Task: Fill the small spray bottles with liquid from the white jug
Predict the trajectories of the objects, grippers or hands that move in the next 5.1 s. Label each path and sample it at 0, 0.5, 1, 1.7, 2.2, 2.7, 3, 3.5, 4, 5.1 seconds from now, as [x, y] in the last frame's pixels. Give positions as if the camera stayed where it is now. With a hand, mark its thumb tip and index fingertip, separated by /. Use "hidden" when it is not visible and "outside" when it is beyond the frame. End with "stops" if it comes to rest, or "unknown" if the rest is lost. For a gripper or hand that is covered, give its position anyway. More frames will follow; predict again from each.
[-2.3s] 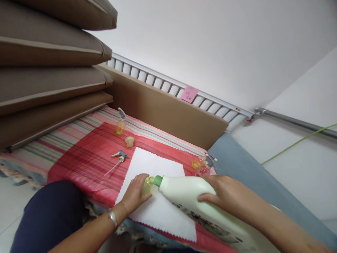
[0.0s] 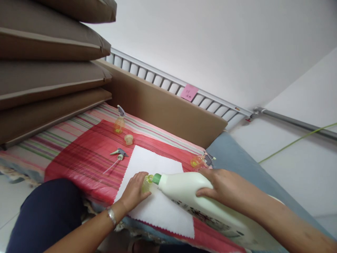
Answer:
white detergent jug with green spout: [209, 204] [209, 203] [209, 203] [208, 202] [208, 201] [207, 200] [207, 200] [207, 199] [208, 199] [195, 176]

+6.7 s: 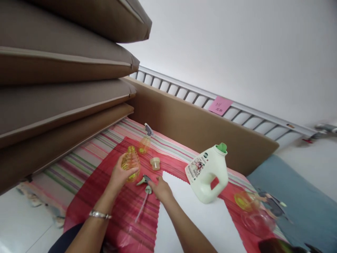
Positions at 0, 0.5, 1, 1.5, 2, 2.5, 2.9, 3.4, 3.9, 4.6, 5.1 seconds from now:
small yellow spray bottle: [130, 164] [137, 167] [170, 208] [174, 215] stops
grey trigger spray head with tube: [146, 183] [155, 180] [249, 197] [216, 199] [190, 198] [186, 197] [187, 197] [188, 198] [190, 198] stops
left hand: [137, 167]/[128, 154] [143, 174]/[136, 158] [175, 223]/[171, 195] [178, 230]/[174, 200] stops
right hand: [149, 182]/[154, 179] [156, 179]/[160, 177] [251, 200]/[249, 195] [213, 203]/[213, 194] [189, 204]/[189, 195] [185, 203]/[185, 197] [187, 208]/[184, 197] [183, 209]/[184, 196] [185, 209]/[183, 196] [181, 209]/[183, 197] [186, 228]/[184, 218]

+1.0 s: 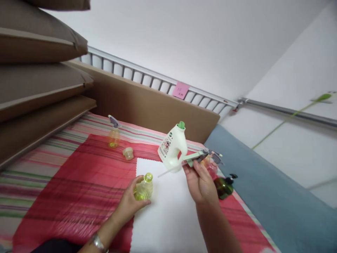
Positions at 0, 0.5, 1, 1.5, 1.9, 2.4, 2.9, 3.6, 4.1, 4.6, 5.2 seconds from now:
grey trigger spray head with tube: [195, 157] [174, 166] [157, 174] [154, 174] [155, 173] [157, 174] [158, 173] [160, 176] [160, 175] [155, 177] [160, 182]
left hand: [149, 198]/[143, 177] [151, 203]/[147, 180] [151, 203]/[146, 180] [151, 204]/[147, 180] [150, 204]/[147, 181] [151, 205]/[146, 180] [150, 205]/[147, 180] [151, 204]/[146, 180] [150, 204]/[146, 180] [151, 206]/[147, 180] [151, 207]/[147, 180]
right hand: [195, 159]/[195, 156] [171, 170]/[171, 163] [155, 178]/[155, 172] [152, 179]/[153, 174] [154, 182]/[152, 175] [152, 184]/[153, 174] [153, 184]/[153, 174] [150, 185]/[153, 175] [156, 198]/[155, 191] [162, 178]/[147, 167] [166, 172]/[150, 177]

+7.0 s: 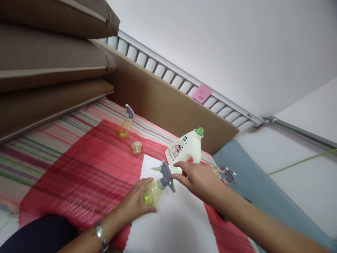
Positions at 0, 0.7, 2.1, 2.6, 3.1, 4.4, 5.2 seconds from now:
small yellow spray bottle: [153, 193] [152, 193] [196, 180] [200, 167] hidden hidden [201, 168]
grey trigger spray head with tube: [166, 176] [168, 179] [218, 170] [214, 159] hidden hidden [215, 162]
tall ribbed yellow spray bottle: [125, 129] [125, 129] [125, 129] [125, 129] [125, 129] [123, 129] [146, 173]
grey and cream trigger spray head: [130, 112] [130, 112] [130, 112] [130, 112] [130, 112] [127, 112] [156, 144]
right hand: [173, 175]/[172, 168] [172, 180]/[170, 165] [226, 169]/[228, 171] [217, 157]/[221, 158] unknown

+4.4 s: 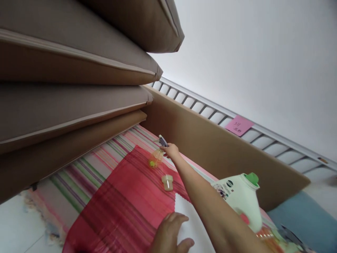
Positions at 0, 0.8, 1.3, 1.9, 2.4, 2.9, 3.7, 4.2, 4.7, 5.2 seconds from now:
tall ribbed yellow spray bottle: [156, 158] [190, 228] outside outside outside outside outside outside outside outside
grey and cream trigger spray head: [163, 142] [199, 187] outside outside outside outside outside [164, 227] [159, 208] [159, 207]

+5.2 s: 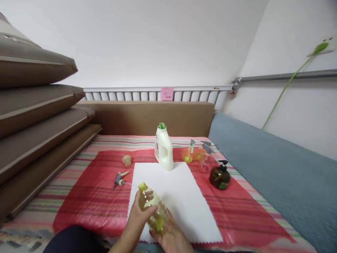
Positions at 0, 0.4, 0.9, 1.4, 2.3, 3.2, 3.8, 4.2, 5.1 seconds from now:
white detergent jug with green spout: [164, 148] [164, 148] [164, 148] [163, 147] [195, 203] [201, 193] [200, 185] [199, 183] [197, 180]
tall ribbed yellow spray bottle: [154, 209] [134, 195] [141, 191] [148, 195] [149, 194] stops
left hand: [156, 205]/[148, 188] [140, 193]/[131, 183] [145, 190]/[137, 180] [150, 202]/[144, 186] [154, 200]/[147, 184] [155, 202]/[149, 184] stops
right hand: [164, 220]/[160, 203] [167, 207]/[166, 205] [170, 159]/[174, 156] [165, 144]/[167, 145] [198, 194]/[200, 190] [192, 188]/[193, 179] [191, 185]/[191, 175] [189, 183]/[188, 175] [186, 180]/[187, 171]

